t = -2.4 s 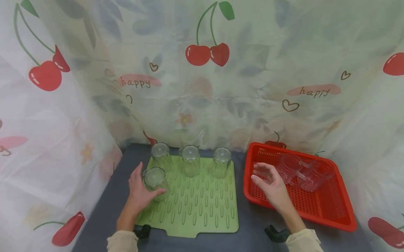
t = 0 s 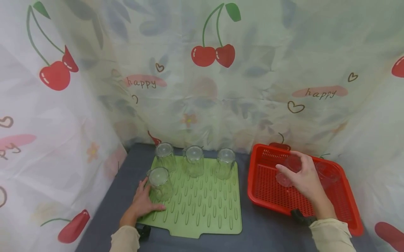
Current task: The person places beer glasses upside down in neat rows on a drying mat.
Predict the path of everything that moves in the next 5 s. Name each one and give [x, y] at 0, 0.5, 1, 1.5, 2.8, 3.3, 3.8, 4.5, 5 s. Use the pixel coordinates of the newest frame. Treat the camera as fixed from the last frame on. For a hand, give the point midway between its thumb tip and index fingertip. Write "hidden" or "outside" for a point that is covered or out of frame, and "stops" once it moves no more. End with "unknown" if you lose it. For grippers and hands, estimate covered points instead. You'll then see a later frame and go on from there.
clear beer glass with handle: [288, 171] [288, 171] [288, 171] [288, 171] [286, 173] [286, 173] [283, 170] [277, 168] [268, 166]

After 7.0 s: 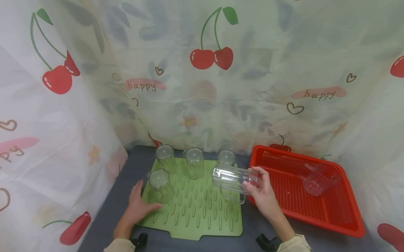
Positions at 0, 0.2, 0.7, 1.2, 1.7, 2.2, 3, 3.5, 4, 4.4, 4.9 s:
clear beer glass with handle: [235, 179] [234, 179] [232, 181] [225, 184] [217, 188] [210, 190] [207, 192] [207, 192] [204, 191] [201, 190] [199, 187]
left hand: [153, 189] [146, 184] [145, 169] [166, 167] [187, 171] [196, 176] [197, 176] [200, 179] [202, 183] stops
right hand: [246, 174] [245, 174] [242, 175] [236, 177] [229, 179] [222, 181] [217, 183] [216, 185] [215, 186] [214, 188] [221, 185]

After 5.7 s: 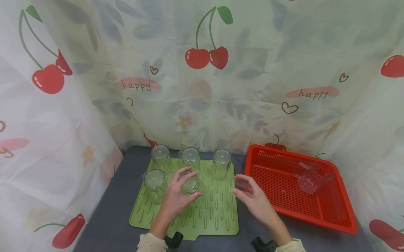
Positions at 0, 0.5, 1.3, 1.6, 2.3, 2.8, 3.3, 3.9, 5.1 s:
left hand: [200, 181] [200, 182] [200, 183] [200, 183] [201, 183] [193, 177] [177, 171] [155, 172] [152, 185]
right hand: [234, 180] [239, 179] [248, 175] [252, 174] [256, 174] [262, 173] [270, 170] [282, 166] [294, 162]

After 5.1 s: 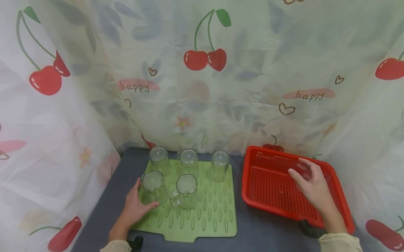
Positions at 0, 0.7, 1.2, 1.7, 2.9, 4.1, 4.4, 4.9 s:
left hand: [150, 187] [152, 192] [155, 197] unknown
right hand: [291, 163] [292, 161] [295, 160] [299, 159] [306, 161] [307, 165] stops

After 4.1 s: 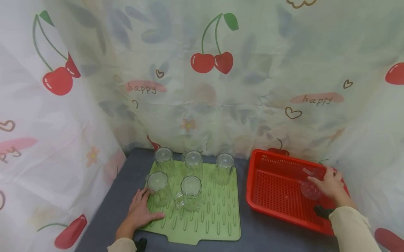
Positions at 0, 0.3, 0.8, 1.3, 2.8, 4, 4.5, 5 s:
clear beer glass with handle: [318, 184] [317, 184] [314, 185] [311, 183] [288, 169] [268, 170] [259, 174] [253, 177]
right hand: [314, 170] [313, 169] [311, 170] [306, 169] [292, 160] [276, 162] [269, 166] [264, 169]

